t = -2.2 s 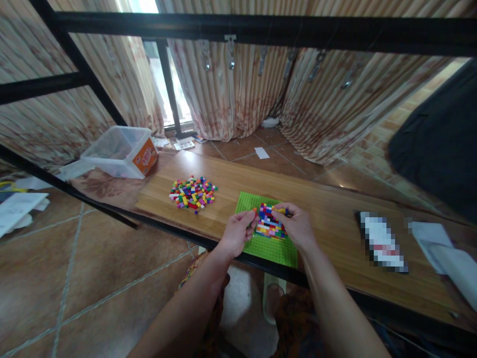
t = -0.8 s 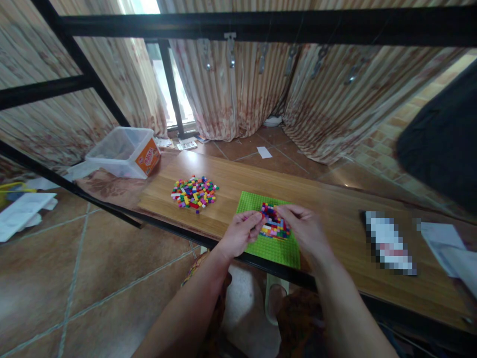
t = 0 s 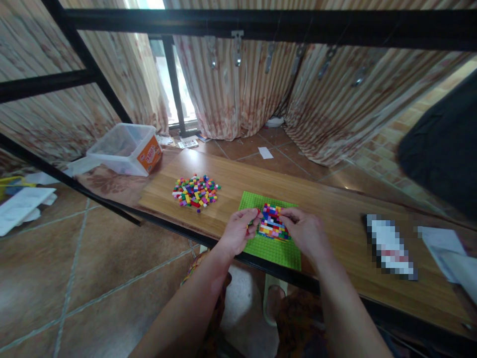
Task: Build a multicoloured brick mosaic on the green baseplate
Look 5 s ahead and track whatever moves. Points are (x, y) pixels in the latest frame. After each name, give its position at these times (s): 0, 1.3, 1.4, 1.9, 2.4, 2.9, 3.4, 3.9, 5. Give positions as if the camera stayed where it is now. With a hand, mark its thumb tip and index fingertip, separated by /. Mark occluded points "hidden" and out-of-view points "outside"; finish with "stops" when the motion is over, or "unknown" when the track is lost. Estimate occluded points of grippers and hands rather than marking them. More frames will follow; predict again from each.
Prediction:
small red brick: hidden hidden hidden hidden hidden (264, 212) (282, 212) stops
right hand: (281, 216)/(277, 216) (278, 208)/(279, 209) (278, 208)/(278, 209) (278, 208)/(277, 209) (275, 211)/(272, 209) (267, 216)/(263, 215) (285, 214)/(282, 214) (285, 216)/(285, 215) (282, 213)/(284, 209)

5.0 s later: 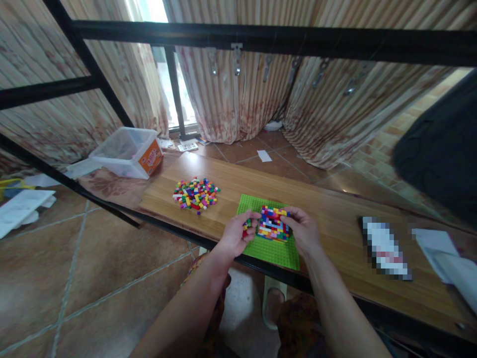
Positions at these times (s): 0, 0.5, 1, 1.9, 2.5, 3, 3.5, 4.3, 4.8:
handful of multicoloured bricks: (248, 226) (240, 219) (242, 218) (243, 222) stops
left hand: (252, 211)/(259, 217) (237, 203)/(246, 202) (241, 205)/(252, 203) (245, 209)/(252, 209) stops
right hand: (280, 215)/(283, 211) (259, 223)/(256, 222) (245, 229)/(245, 231) (291, 216)/(290, 217) (285, 215)/(283, 217) (284, 215)/(283, 215) (288, 217)/(282, 216) stops

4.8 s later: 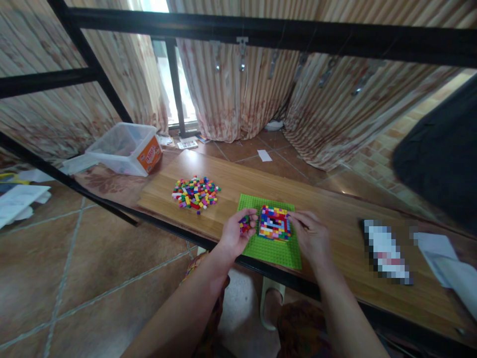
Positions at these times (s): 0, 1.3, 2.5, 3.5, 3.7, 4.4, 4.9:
handful of multicoloured bricks: (244, 224) (247, 226) (248, 226) (247, 225) (248, 224) (259, 207) (271, 199)
left hand: (249, 211)/(255, 212) (251, 211)/(258, 214) (253, 213)/(258, 214) (254, 211)/(258, 214) (252, 211)/(258, 213) (262, 195)/(268, 196) (270, 187)/(283, 183)
right hand: (291, 217)/(285, 216) (286, 212)/(282, 214) (289, 215)/(288, 213) (289, 212)/(290, 215) (295, 207)/(292, 206) (302, 204)/(294, 206) (291, 205)/(287, 201)

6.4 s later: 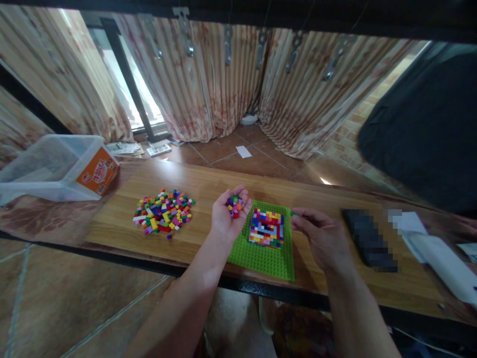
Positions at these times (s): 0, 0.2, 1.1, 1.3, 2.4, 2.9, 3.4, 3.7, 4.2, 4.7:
handful of multicoloured bricks: (235, 206) (235, 207) (237, 209) (237, 208) (241, 212) (242, 210) (253, 215) (250, 215) (233, 207) (234, 208)
small green brick: (292, 213) (291, 215) (287, 218) (284, 224) hidden hidden hidden hidden hidden hidden
small purple brick: hidden hidden hidden hidden hidden hidden hidden (262, 212) (272, 219) hidden
left hand: (232, 190)/(240, 188) (234, 191)/(241, 189) (236, 193)/(244, 191) (235, 193)/(244, 191) (240, 196)/(248, 194) (241, 194)/(252, 192) (252, 198)/(267, 194) (250, 197)/(264, 193) (231, 191)/(238, 186) (233, 191)/(240, 187)
right hand: (292, 218)/(294, 212) (290, 217)/(290, 215) (288, 216)/(286, 219) (285, 222)/(284, 226) (276, 217)/(282, 225) (290, 210)/(292, 226) (264, 215)/(259, 208) (267, 214)/(263, 213) (273, 219)/(272, 218) unknown

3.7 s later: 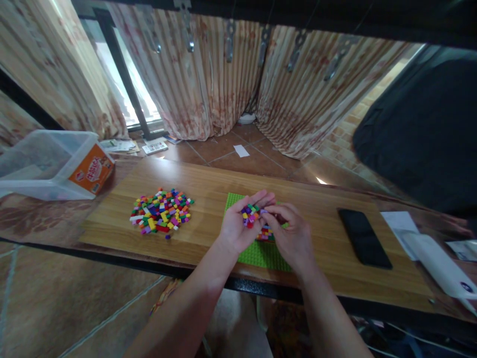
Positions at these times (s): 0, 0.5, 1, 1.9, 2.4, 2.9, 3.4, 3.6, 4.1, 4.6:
handful of multicoloured bricks: (250, 215) (233, 207) (234, 207) (244, 212) (249, 217) (217, 206) (226, 207) (227, 208) (232, 212) (241, 211)
small purple brick: (262, 212) (272, 218) hidden hidden hidden hidden hidden hidden hidden hidden
left hand: (251, 196)/(265, 192) (231, 190)/(238, 186) (233, 190)/(240, 186) (242, 191)/(259, 188) (248, 196)/(267, 193) (219, 195)/(221, 193) (225, 198)/(229, 192) (228, 200)/(231, 193) (236, 200)/(238, 195) (244, 200)/(253, 194)
right hand: (267, 214)/(263, 212) (272, 218)/(271, 217) unknown

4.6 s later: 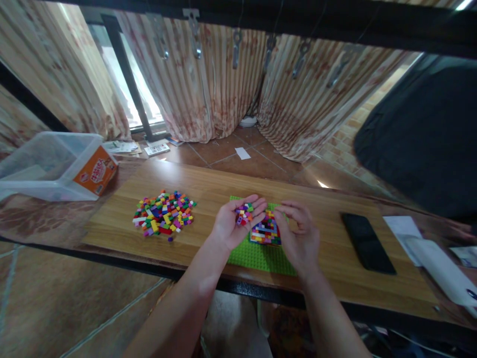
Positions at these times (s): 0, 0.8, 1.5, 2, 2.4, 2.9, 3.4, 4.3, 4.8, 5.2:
handful of multicoloured bricks: (244, 214) (250, 222) (250, 214) (252, 215) (240, 208) (238, 208) (240, 211) (251, 216) (251, 216) (238, 207)
small white brick: hidden (261, 213) (267, 209) (269, 212) (255, 204) (253, 204) (255, 208) (267, 214) (275, 214) (272, 222)
left hand: (247, 203)/(256, 197) (257, 209)/(266, 205) (266, 211)/(266, 216) (266, 212)/(267, 219) (254, 205)/(255, 211) (252, 205)/(252, 212) (254, 208)/(254, 215) (268, 215)/(265, 222) (269, 214)/(266, 220) (255, 202)/(251, 210)
right hand: (278, 214)/(274, 212) (266, 216)/(261, 213) (269, 212)/(268, 211) (271, 215)/(268, 218) (276, 215)/(274, 217) (268, 219)/(267, 220) (267, 220)/(268, 221) (270, 214)/(266, 219) (276, 213)/(273, 217) (272, 220)/(271, 222)

